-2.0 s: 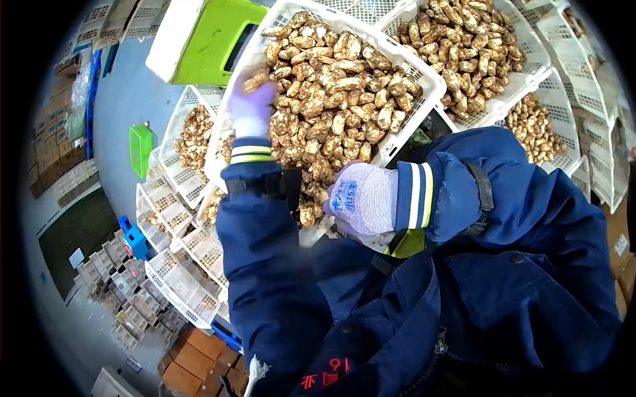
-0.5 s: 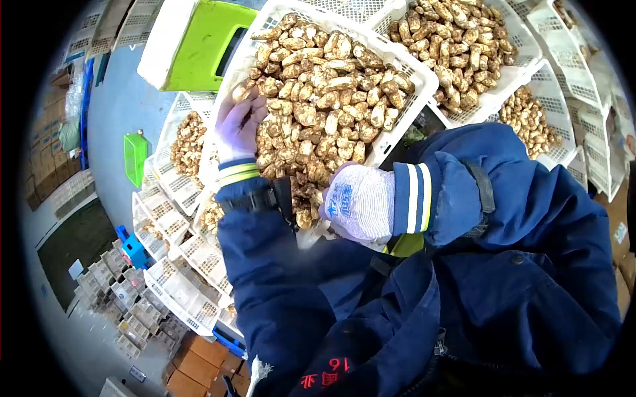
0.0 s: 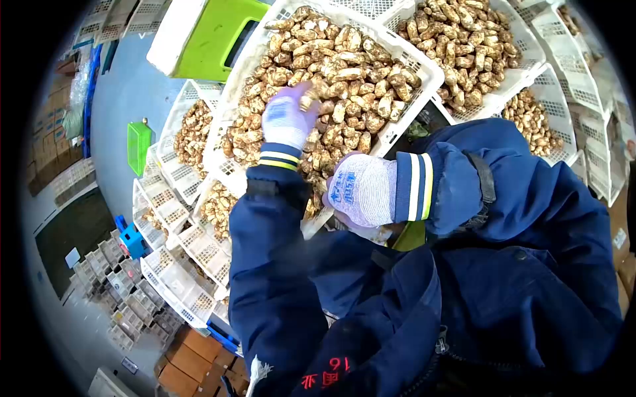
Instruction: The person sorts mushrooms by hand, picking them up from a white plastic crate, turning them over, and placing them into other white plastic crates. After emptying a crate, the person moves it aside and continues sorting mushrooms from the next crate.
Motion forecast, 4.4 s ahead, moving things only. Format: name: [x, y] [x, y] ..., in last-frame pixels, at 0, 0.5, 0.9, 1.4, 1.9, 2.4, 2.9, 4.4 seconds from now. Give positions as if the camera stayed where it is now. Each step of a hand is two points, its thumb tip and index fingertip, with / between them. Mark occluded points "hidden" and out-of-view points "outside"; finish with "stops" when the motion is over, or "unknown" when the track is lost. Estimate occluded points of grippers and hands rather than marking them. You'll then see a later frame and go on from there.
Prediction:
handful of mushrooms: hidden hidden [277, 115] [276, 124] [202, 147] [155, 168] hidden hidden
left hand: [314, 103]/[307, 78] [324, 122]/[321, 92] [300, 118]/[296, 100] [257, 116]/[267, 92] [330, 98]/[319, 78] [137, 168]/[151, 151] [318, 129]/[322, 113] [244, 142]/[273, 134]
right hand: [342, 205]/[344, 201] [346, 208]/[351, 203] [349, 211]/[356, 208] [350, 212]/[353, 207] [348, 210]/[345, 201] [351, 212]/[351, 207] [346, 213]/[349, 205] [342, 214]/[344, 203]

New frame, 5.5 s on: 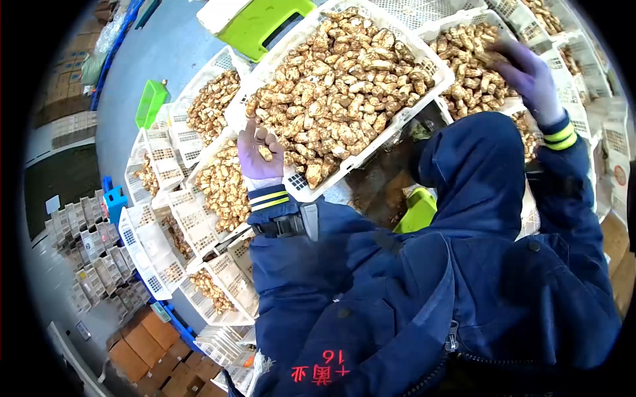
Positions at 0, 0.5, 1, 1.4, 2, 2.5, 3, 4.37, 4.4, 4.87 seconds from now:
handful of small pale mushrooms: hidden hidden hidden hidden hidden hidden hidden [333, 78] [333, 78] [286, 106]
left hand: [239, 133]/[252, 120] [314, 84]/[299, 73] [322, 73]/[317, 60] [303, 77]/[297, 74] [312, 67]/[304, 68] [336, 76]/[323, 72] [305, 75]/[302, 63] [342, 86]/[340, 77] [341, 83]/[337, 75] [277, 86]/[287, 81]
right hand: [498, 60]/[492, 45] [406, 84]/[387, 67] [368, 161]/[371, 154] [371, 164]/[372, 157] [369, 164]/[369, 155] [366, 167]/[368, 156] [369, 169]/[368, 158] stops

